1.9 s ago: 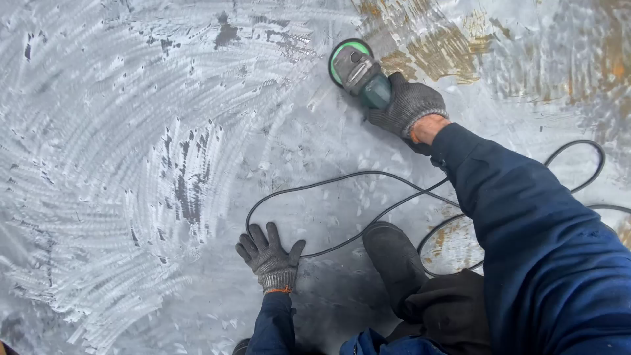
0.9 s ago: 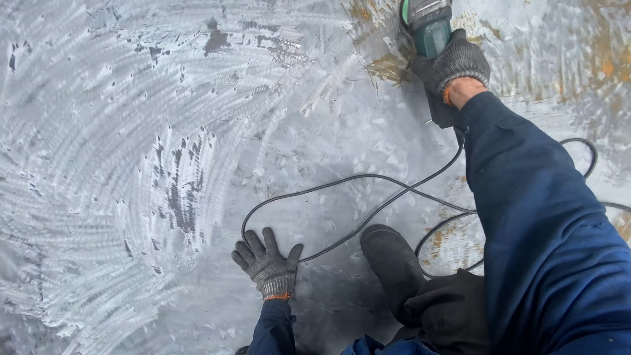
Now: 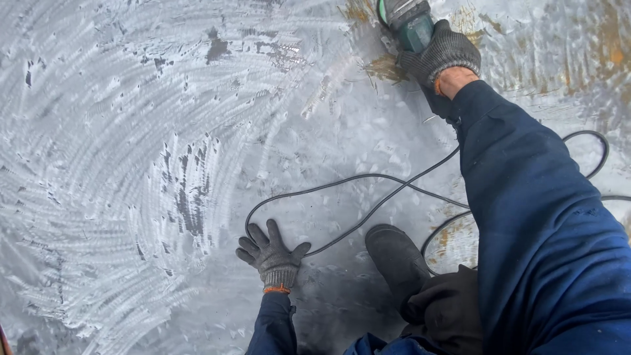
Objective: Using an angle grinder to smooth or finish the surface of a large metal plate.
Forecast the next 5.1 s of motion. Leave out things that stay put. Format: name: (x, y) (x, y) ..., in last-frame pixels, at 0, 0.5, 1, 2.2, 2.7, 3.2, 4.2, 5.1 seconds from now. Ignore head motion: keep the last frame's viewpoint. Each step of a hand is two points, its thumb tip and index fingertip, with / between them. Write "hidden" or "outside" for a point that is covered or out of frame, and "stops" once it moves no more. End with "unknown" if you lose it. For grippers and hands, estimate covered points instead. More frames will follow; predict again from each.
green angle grinder: (417, 35) (407, 47) (425, 28) (414, 26) (378, 42) (418, 10) outside (389, 1)
right hand: (403, 58)/(434, 31) (390, 74)/(425, 45) (399, 42)/(431, 18) (396, 33)/(424, 13) (371, 63)/(398, 27) (397, 22)/(431, 6) (374, 26)/outside (358, 14)/outside

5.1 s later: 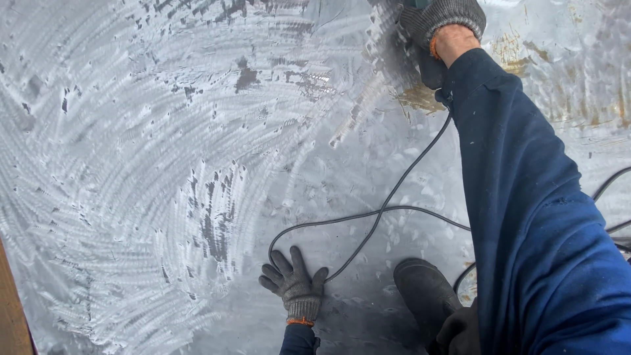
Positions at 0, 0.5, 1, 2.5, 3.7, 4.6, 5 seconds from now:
green angle grinder: (424, 20) (350, 60) (329, 50) (414, 14) (356, 138) (438, 50) (365, 92)
right hand: (390, 34)/(422, 4) (350, 81)/(373, 44) (333, 71)/(355, 33) (385, 45)/(407, 10) (358, 168)/(373, 133) (397, 73)/(425, 43) (362, 121)/(379, 87)

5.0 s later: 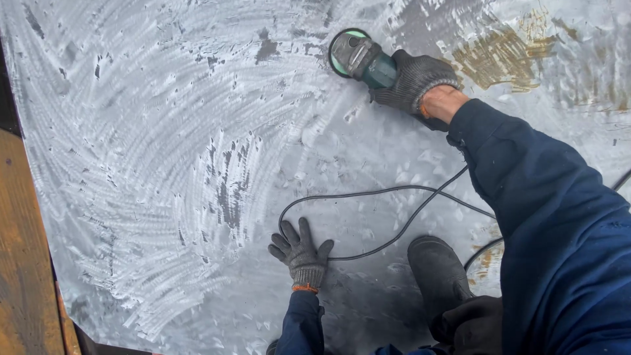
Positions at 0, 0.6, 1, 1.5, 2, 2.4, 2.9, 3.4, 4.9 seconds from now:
green angle grinder: (379, 71) (379, 41) (364, 67) (369, 106) (389, 76) (404, 52) (423, 66) (406, 50) (461, 102)
left hand: (332, 241)/(300, 219) (332, 241)/(299, 219) (332, 241)/(300, 219) (330, 239)/(298, 216) (331, 236)/(296, 214) (332, 235)/(296, 213) (330, 235)/(296, 212) (331, 235)/(296, 213) (327, 230)/(292, 208)
right hand: (374, 99)/(394, 67) (372, 69)/(398, 36) (366, 91)/(385, 55) (373, 127)/(390, 97) (385, 103)/(408, 72) (393, 79)/(423, 47) (412, 95)/(441, 62) (393, 75)/(427, 41) (447, 131)/(481, 102)

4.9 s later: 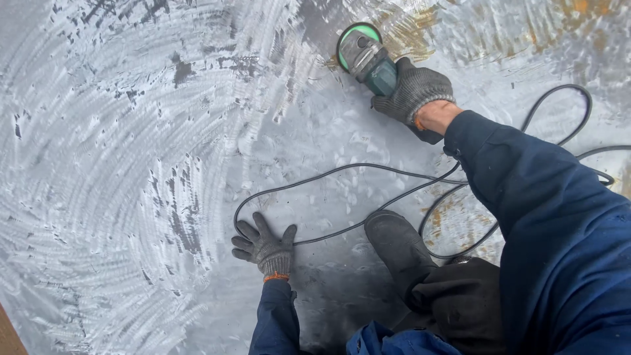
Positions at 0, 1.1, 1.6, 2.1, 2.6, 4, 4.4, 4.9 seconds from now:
green angle grinder: (381, 77) (366, 74) (373, 56) (377, 41) (396, 32) (411, 26) (446, 28) (443, 26)
left hand: (295, 229)/(255, 216) (292, 229)/(265, 219) stops
right hand: (375, 106)/(399, 73) (361, 102)/(386, 69) (361, 84)/(393, 48) (365, 69)/(394, 37) (381, 50)/(409, 22) (393, 46)/(429, 13) (419, 42)/(450, 24) (416, 35)/(447, 15)

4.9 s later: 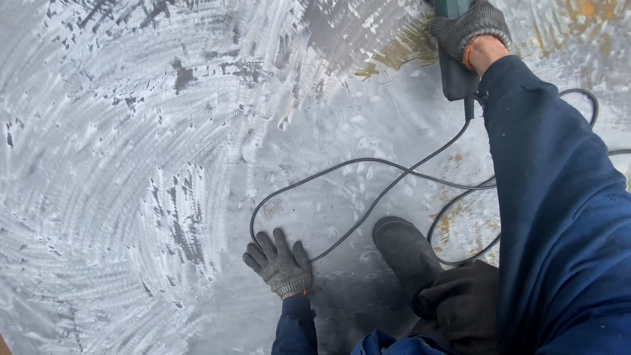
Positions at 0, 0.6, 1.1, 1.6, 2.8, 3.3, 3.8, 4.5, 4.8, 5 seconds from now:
green angle grinder: (455, 28) (486, 32) (463, 37) (450, 44) (431, 39) (454, 34) (442, 34) (419, 56) (452, 58) (452, 57)
right hand: (427, 38)/(458, 17) (455, 44)/(497, 24) (439, 53)/(478, 33) (428, 65)/(461, 41) (412, 62)/(450, 33) (429, 43)/(465, 22) (411, 48)/(444, 25) (405, 80)/(434, 52) (433, 81)/(470, 56) (433, 83)/(472, 53)

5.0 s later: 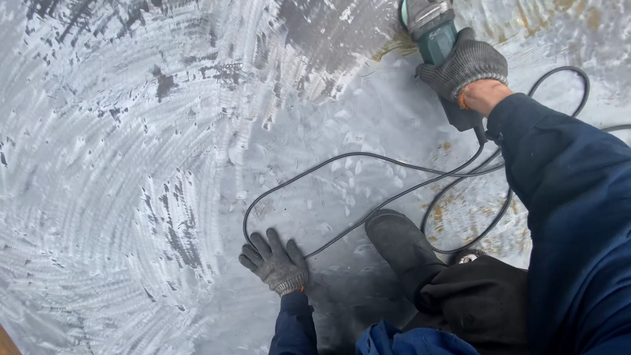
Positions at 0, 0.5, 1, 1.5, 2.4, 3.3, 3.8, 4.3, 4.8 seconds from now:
green angle grinder: (440, 47) (456, 46) (467, 64) (466, 46) (460, 39) (423, 103) (439, 84) (451, 71) (437, 63)
black power cord: (400, 164) (400, 164) (400, 164) (400, 164) (400, 164) (400, 164) (400, 164) (409, 159) (465, 191)
left hand: (291, 241)/(269, 231) (291, 239)/(269, 230) (291, 241)/(269, 232) (292, 238)/(269, 228) (293, 241)/(271, 231) (293, 240)/(270, 230) (293, 240)/(271, 230) (321, 202)/(300, 187) (481, 276)/(479, 261)
right hand: (422, 75)/(459, 43) (434, 70)/(476, 44) (446, 82)/(484, 60) (445, 63)/(484, 44) (436, 61)/(472, 42) (419, 128)/(445, 94) (427, 109)/(457, 77) (442, 99)/(474, 64) (426, 81)/(463, 49)

